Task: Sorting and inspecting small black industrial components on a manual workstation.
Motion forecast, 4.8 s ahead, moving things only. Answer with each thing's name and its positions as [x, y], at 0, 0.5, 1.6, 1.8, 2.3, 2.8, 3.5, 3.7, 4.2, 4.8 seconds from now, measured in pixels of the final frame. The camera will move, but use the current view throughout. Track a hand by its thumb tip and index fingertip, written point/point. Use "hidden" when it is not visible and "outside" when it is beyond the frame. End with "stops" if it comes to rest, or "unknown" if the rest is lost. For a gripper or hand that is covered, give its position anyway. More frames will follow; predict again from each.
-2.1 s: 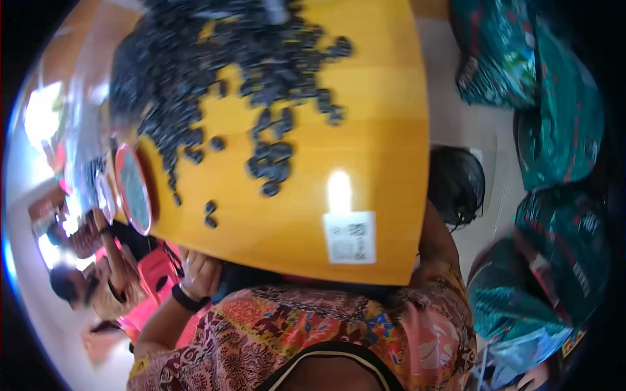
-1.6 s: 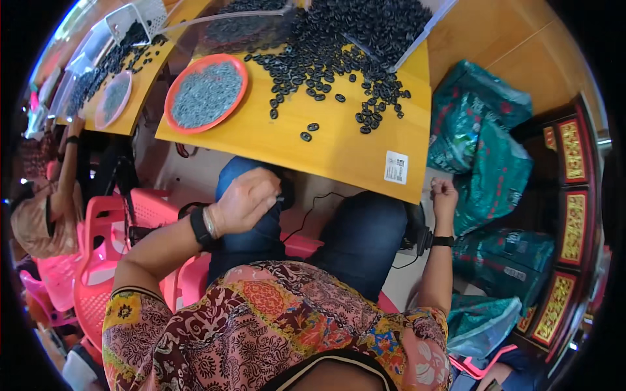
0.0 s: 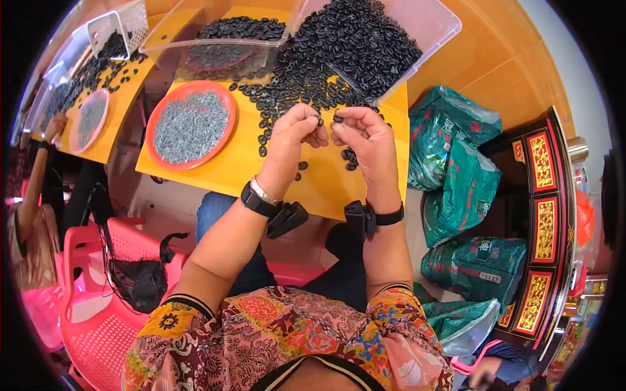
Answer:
black oval plastic shell: [338, 118] [332, 123] [331, 126] [328, 129] [330, 128] [319, 129] [326, 124] [328, 123] [327, 126] [324, 130]
small black plastic insert: [320, 122] [319, 130] [316, 131] [317, 130] [314, 127] [317, 133] [318, 132] [320, 136] [318, 135] [316, 131]
left hand: [313, 116]/[320, 123] [312, 128]/[314, 134] [309, 129]/[311, 138] [309, 129]/[312, 138] [305, 126]/[310, 135] [310, 130]/[312, 140] [310, 130]/[312, 138] [314, 134]/[312, 143] [312, 134]/[311, 143] [309, 130]/[310, 138]
right hand: [339, 125]/[340, 115] [338, 127]/[336, 115] [339, 128]/[329, 114] [337, 129]/[327, 117] [338, 129]/[326, 115] [323, 132]/[318, 123] [334, 126]/[332, 121] [338, 124]/[335, 120] [335, 126]/[332, 122] [327, 135]/[325, 123]

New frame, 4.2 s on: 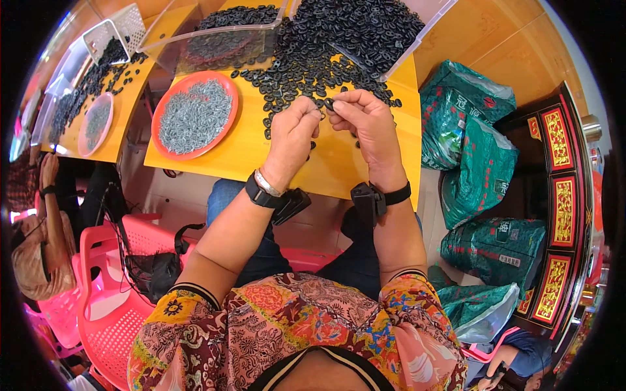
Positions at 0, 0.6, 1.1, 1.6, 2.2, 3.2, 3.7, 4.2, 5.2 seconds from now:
left hand: [315, 114]/[315, 123] [311, 109]/[313, 118] [313, 106]/[315, 112] [305, 103]/[311, 108] [320, 115]/[320, 124] [321, 117]/[320, 125] [323, 119]/[321, 126] [319, 116]/[318, 125] [322, 118]/[320, 112]
right hand: [338, 103]/[335, 99] [331, 114]/[328, 102] [323, 117]/[322, 105] [323, 107]/[322, 101] [338, 108]/[332, 99] [343, 109]/[335, 100] [341, 109]/[334, 102] [333, 115]/[327, 105] [326, 129]/[324, 101]

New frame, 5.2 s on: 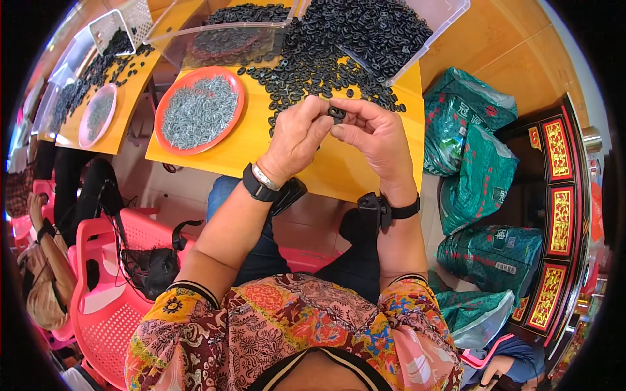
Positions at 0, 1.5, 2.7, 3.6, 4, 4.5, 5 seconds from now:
left hand: [329, 119]/[327, 113] [328, 118]/[331, 123] [322, 117]/[323, 121] [324, 117]/[324, 127] [329, 118]/[332, 114] [332, 123]/[329, 115] [325, 124]/[325, 121]
right hand: [333, 131]/[332, 103] [339, 125]/[335, 105] [339, 119]/[335, 107] [335, 123]/[334, 108] [339, 124]/[336, 107] [335, 128]/[331, 110] [332, 129]/[327, 115]

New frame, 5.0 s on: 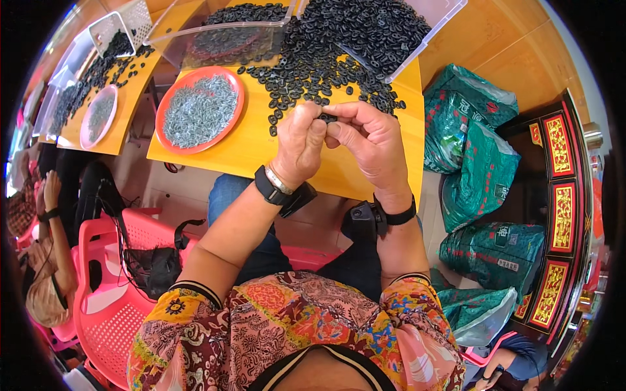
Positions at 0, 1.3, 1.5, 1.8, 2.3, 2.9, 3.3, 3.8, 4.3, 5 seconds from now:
black oval plastic cord lock: [314, 144] [314, 144] [314, 144] [316, 130] hidden hidden hidden hidden hidden hidden
left hand: [324, 121]/[324, 118] [282, 84]/[291, 93] [266, 81]/[276, 89] [267, 82]/[276, 90] [260, 80]/[269, 86] [259, 80]/[269, 84] [262, 80]/[272, 86] [272, 81]/[282, 89] [310, 105]/[310, 112] [281, 84]/[284, 93]
right hand: [331, 126]/[326, 112] [349, 106]/[348, 100] [342, 141]/[342, 129] [330, 135]/[327, 124] [325, 95]/[310, 77] [358, 118]/[349, 108] [341, 92]/[341, 87] [339, 84]/[341, 81] [321, 101]/[327, 104] [301, 89]/[304, 89]

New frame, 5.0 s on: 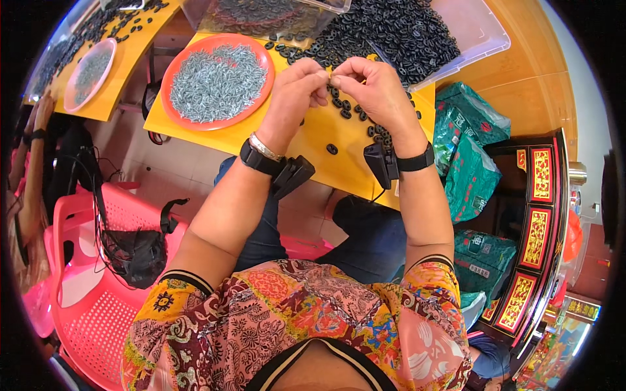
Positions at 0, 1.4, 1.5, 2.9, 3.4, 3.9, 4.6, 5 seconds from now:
left hand: [320, 71]/[321, 81] [298, 59]/[304, 64] [298, 60]/[304, 64] [340, 100]/[344, 111] [341, 102]/[343, 112] [345, 107]/[346, 116] [345, 108]/[346, 117] [339, 103]/[342, 111]
right hand: [337, 81]/[338, 81] [327, 96]/[325, 93] [329, 93]/[328, 91] [355, 102]/[348, 101] [357, 106]/[352, 107] [361, 111]/[361, 111] [364, 110]/[366, 111] [361, 109]/[360, 110]

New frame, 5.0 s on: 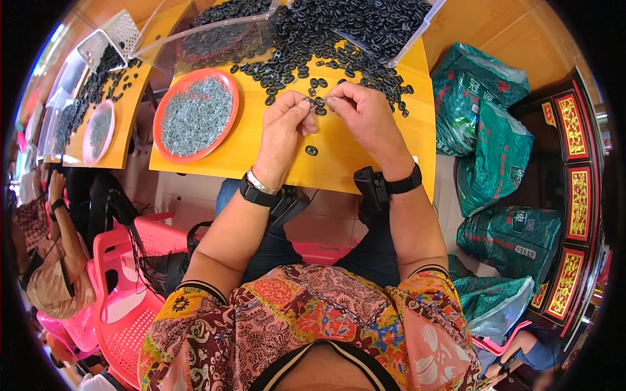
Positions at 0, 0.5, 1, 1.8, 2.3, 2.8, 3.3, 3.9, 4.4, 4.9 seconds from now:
small black plastic insert: [312, 103] [315, 104] [310, 102] [319, 103] [317, 102] [318, 103] [316, 107] [296, 98] [285, 94] [286, 94]
left hand: [304, 103]/[310, 110] [307, 105]/[319, 105] [302, 102]/[313, 104] [312, 107]/[318, 111] [311, 107]/[317, 112] [313, 109]/[319, 113] [314, 112]/[320, 118] [292, 99]/[299, 104] [277, 94]/[286, 98] [278, 94]/[286, 98]
right hand: [330, 101]/[333, 102] [329, 100]/[329, 99] [326, 99]/[329, 98] [330, 100]/[331, 98] [330, 105]/[332, 102] [330, 106]/[332, 104] [328, 109]/[329, 106] [352, 92]/[348, 83] [335, 106]/[332, 99] [381, 96]/[381, 88]

